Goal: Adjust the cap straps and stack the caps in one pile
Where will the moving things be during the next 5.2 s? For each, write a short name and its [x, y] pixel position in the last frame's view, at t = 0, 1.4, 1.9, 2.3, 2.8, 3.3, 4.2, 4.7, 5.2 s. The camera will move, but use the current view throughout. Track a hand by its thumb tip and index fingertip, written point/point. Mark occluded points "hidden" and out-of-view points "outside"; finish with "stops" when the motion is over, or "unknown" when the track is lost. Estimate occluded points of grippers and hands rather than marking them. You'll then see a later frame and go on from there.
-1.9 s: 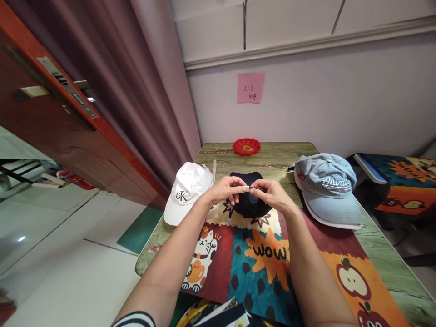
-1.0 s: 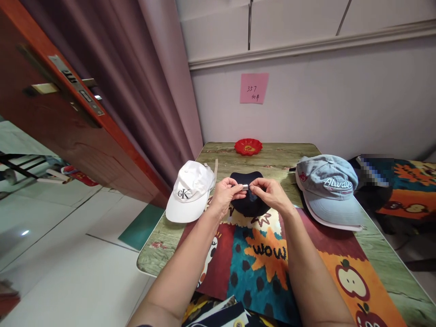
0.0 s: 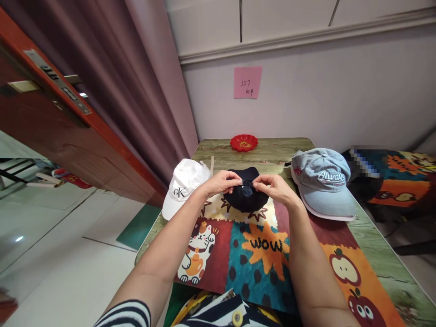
navy blue cap: [245, 191] [253, 192] [229, 187] [273, 171] [317, 176] [327, 172] [314, 170] [322, 174] [326, 180]
left hand: [245, 183]/[244, 184] [222, 156]/[233, 164] [195, 165]/[216, 157] [241, 184]/[254, 194] [252, 215]/[254, 216] [252, 217]/[254, 217] [252, 215]/[254, 219] [252, 220]/[257, 222] [240, 206]/[240, 202]
right hand: [254, 185]/[253, 190] [269, 169]/[257, 170] [250, 191]/[239, 195] [305, 181]/[302, 174] [346, 192]/[345, 187] [354, 198]/[367, 200] [299, 168]/[332, 155] [303, 177]/[316, 164] [260, 201]/[271, 184]

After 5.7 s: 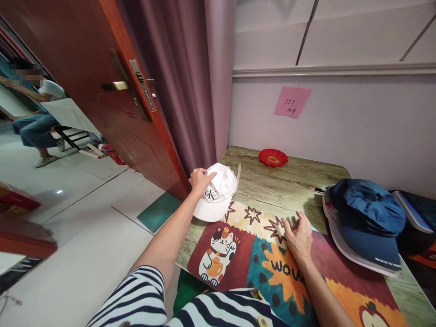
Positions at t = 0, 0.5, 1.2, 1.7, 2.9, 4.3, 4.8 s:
white CK cap: [216, 192] [219, 181] [272, 216] [275, 214] [268, 209] [265, 200] [266, 202]
left hand: [214, 174]/[207, 174] [214, 162]/[210, 165] [244, 171]/[257, 182] [253, 172]/[267, 184] [264, 191]/[264, 194] [264, 188]/[260, 189] [269, 190]/[264, 191]
right hand: [284, 219]/[295, 212] [284, 219]/[289, 211] [311, 189]/[286, 185] [323, 193]/[295, 192] [284, 189]/[277, 196] [275, 194]/[273, 201] [274, 197]/[272, 203]

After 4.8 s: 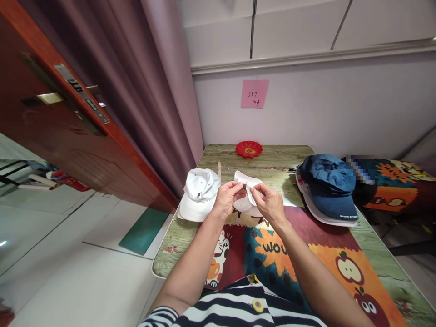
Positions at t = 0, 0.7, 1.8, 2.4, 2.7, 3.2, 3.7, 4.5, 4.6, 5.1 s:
left hand: [246, 183]/[243, 185] [249, 187]/[246, 188] [246, 186]/[241, 187] [251, 189]/[248, 189] [251, 188]/[250, 179] [254, 190]/[248, 191] [246, 187]/[241, 187] [241, 191]/[239, 193] [241, 190]/[239, 192] [237, 202]/[236, 198]
right hand: [253, 189]/[253, 194] [249, 189]/[251, 194] [259, 195]/[257, 195] [249, 193]/[250, 194] [250, 192]/[250, 194] [251, 190]/[251, 195] [263, 184]/[266, 193] [259, 192]/[260, 197] [260, 191]/[262, 197] [268, 207]/[267, 202]

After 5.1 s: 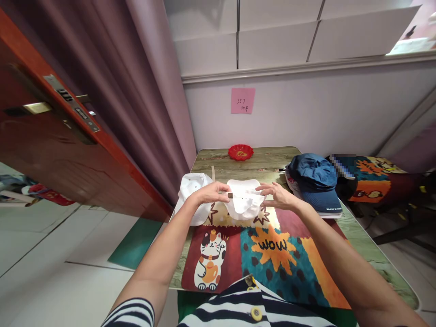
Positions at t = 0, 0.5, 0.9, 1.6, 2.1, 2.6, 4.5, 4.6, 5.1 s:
white CK cap: [244, 199] [243, 217] [242, 203] [319, 171] [313, 174] [309, 174] [316, 177] stops
white cap with small dark logo: [193, 193] [193, 193] [193, 193] [193, 193] [193, 193] [193, 193] hidden [260, 219] [247, 199]
left hand: [231, 203]/[231, 199] [215, 183]/[242, 187] [210, 181]/[234, 176] [255, 216]/[255, 218] [253, 217]/[255, 220] [254, 217]/[256, 220] [218, 194]/[237, 202] [221, 191]/[240, 200] [232, 195]/[233, 192]
right hand: [261, 205]/[260, 201] [255, 186]/[250, 190] [269, 214]/[262, 209] [335, 186]/[338, 185] [335, 186]/[336, 185] [310, 191]/[334, 182] unknown

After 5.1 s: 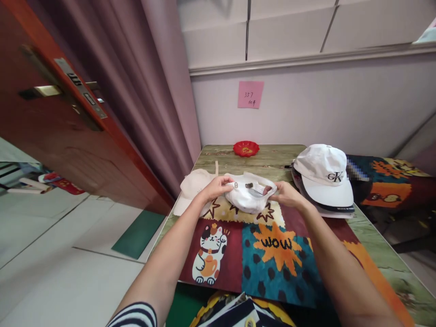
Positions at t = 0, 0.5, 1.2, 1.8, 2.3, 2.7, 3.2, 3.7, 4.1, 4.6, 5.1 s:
white cap with small dark logo: [249, 193] [241, 199] [249, 196] stops
left hand: [234, 188]/[235, 185] [236, 200]/[241, 197] [243, 188]/[245, 182] [251, 184]/[251, 180] [254, 183]/[256, 178] [244, 179]/[240, 175] [249, 184]/[245, 179] [250, 184]/[245, 179] [251, 187]/[248, 181] [250, 188]/[247, 182] [249, 189]/[246, 184]
right hand: [266, 197]/[265, 194] [255, 198]/[258, 201] [261, 183]/[263, 187] [257, 177]/[258, 182] [255, 176]/[255, 180] [265, 172]/[261, 172] [256, 179]/[256, 187] [254, 180]/[253, 185] [256, 183]/[255, 191] [256, 182]/[256, 187] [257, 182]/[255, 186]

